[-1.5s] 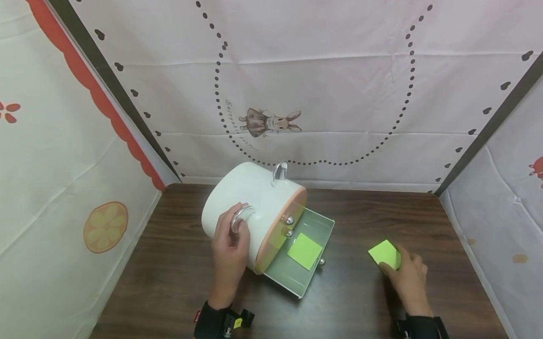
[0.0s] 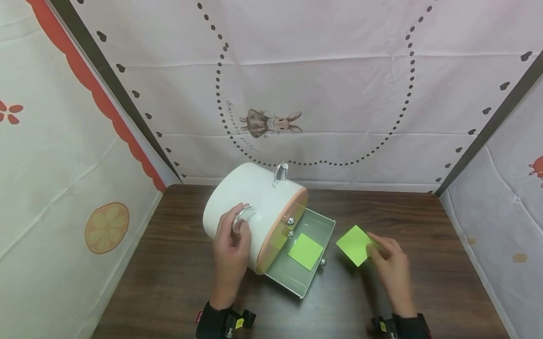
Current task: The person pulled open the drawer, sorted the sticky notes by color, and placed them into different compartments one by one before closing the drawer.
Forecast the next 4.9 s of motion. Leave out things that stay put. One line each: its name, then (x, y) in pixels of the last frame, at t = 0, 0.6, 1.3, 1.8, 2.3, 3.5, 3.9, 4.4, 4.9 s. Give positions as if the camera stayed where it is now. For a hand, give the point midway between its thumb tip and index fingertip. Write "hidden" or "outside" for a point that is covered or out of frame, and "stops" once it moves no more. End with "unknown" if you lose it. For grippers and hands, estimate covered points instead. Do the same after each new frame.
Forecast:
green sticky note pad: (355, 245) (346, 243) (325, 245) (318, 244) (316, 245) (306, 245) (306, 245) (306, 245) (293, 240)
translucent green drawer: (302, 253) (302, 253) (302, 253) (302, 253) (302, 253) (302, 253) (302, 253) (301, 253) (289, 246)
right hand: (357, 238) (348, 236) (325, 237) (320, 237) (314, 237) (316, 234) (316, 248) (309, 253) (289, 245)

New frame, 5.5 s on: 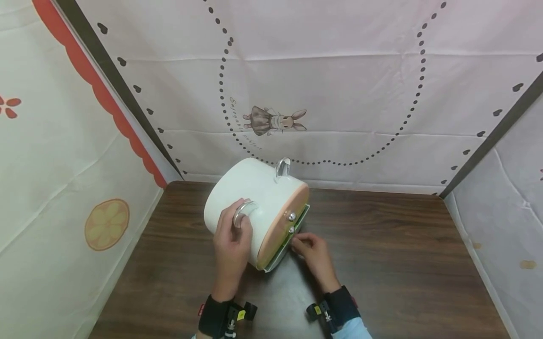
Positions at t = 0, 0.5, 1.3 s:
white round drawer organizer: (256, 212) (254, 203) (256, 197)
left hand: (236, 209) (235, 199) (235, 192)
right hand: (283, 237) (278, 229) (302, 241)

